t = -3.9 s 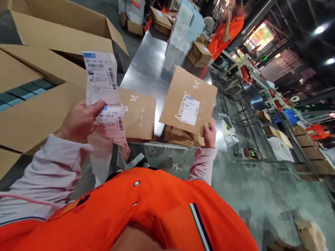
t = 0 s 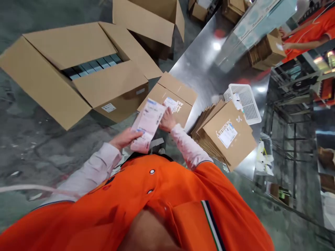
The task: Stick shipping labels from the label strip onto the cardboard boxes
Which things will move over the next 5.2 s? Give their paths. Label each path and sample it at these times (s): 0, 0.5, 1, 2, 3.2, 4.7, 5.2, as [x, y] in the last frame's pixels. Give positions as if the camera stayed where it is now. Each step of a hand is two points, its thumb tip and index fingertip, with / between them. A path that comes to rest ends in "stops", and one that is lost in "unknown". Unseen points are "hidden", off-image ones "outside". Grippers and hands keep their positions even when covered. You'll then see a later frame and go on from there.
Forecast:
shipping label strip: [147, 125] [149, 93] [170, 107] [156, 128] [159, 100] [150, 140] [153, 102]
flat cardboard box: [170, 101] [172, 103] [234, 136] [233, 140] hidden hidden hidden
flat cardboard box: hidden hidden [184, 113] [184, 113] [243, 131] [230, 135] [230, 135]
left hand: [146, 131]/[145, 131] [148, 92]/[149, 96] [168, 114]/[165, 113] [159, 136]/[158, 134] [162, 107]/[158, 102] [146, 150]/[145, 147] [153, 98]/[150, 97]
right hand: [155, 121]/[156, 111] [180, 121]/[184, 118] [217, 140]/[224, 134] [169, 100]/[173, 96] [258, 154]/[264, 152] [161, 109]/[166, 99] [180, 123]/[184, 121]

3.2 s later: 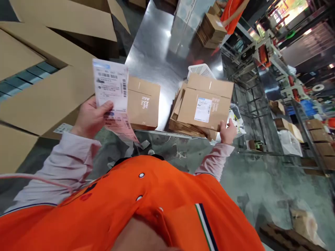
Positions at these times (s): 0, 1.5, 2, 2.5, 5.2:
shipping label strip: [113, 96] [126, 143] [114, 103] [112, 92] [135, 129]
flat cardboard box: [207, 103] [199, 110] [199, 110] hidden hidden
flat cardboard box: [140, 103] [140, 103] [141, 100] [206, 96] hidden
left hand: [118, 102]/[114, 100] [124, 154]/[124, 152] [111, 99]/[109, 100] [119, 100]/[116, 95] [130, 120]/[129, 128]
right hand: [223, 117]/[227, 114] [126, 108]/[129, 97] [153, 116]/[156, 114] [218, 113]/[223, 110] [151, 126]/[157, 112]

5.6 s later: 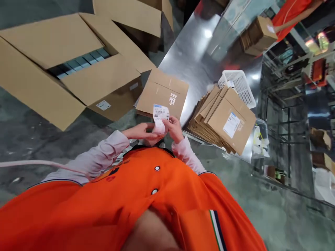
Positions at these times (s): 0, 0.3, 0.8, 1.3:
right hand: [161, 119]/[164, 117] [157, 119]/[161, 113] [159, 106]/[160, 106] [163, 93]/[168, 90]

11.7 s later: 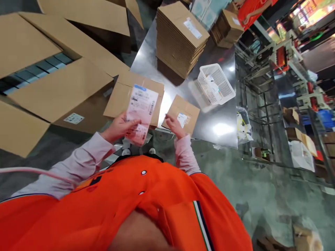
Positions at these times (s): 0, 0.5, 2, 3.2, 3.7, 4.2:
shipping label strip: [140, 114] [140, 132] [136, 101] hidden hidden [142, 107]
flat cardboard box: [133, 98] [133, 98] [183, 109] [183, 117] [183, 117] hidden
flat cardboard box: hidden hidden [143, 100] [143, 100] [145, 101] [185, 116]
left hand: [143, 122]/[139, 118] [139, 121]/[136, 125] [137, 101]/[136, 102] unknown
right hand: [165, 120]/[165, 118] [136, 120]/[138, 120] [187, 117]/[189, 117] [130, 102]/[134, 91] [151, 115]/[157, 112] [174, 121]/[177, 119]

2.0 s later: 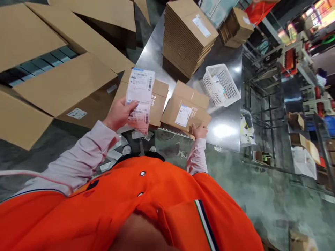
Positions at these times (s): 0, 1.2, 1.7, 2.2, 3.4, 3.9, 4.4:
shipping label strip: [140, 99] hidden hidden [146, 106] [128, 136] [133, 125] [139, 112]
flat cardboard box: [187, 109] [187, 118] [187, 118] hidden hidden hidden hidden
flat cardboard box: [149, 98] [149, 98] [148, 98] [188, 117] [186, 118] [186, 118] hidden
flat cardboard box: hidden hidden hidden [137, 98] [137, 98] [145, 100] [187, 116]
right hand: [191, 118]/[192, 118] [134, 100]/[138, 88] [154, 114]/[160, 111] [177, 122]/[180, 119] [130, 108]/[131, 97] [155, 116]/[162, 113] [176, 126]/[179, 122]

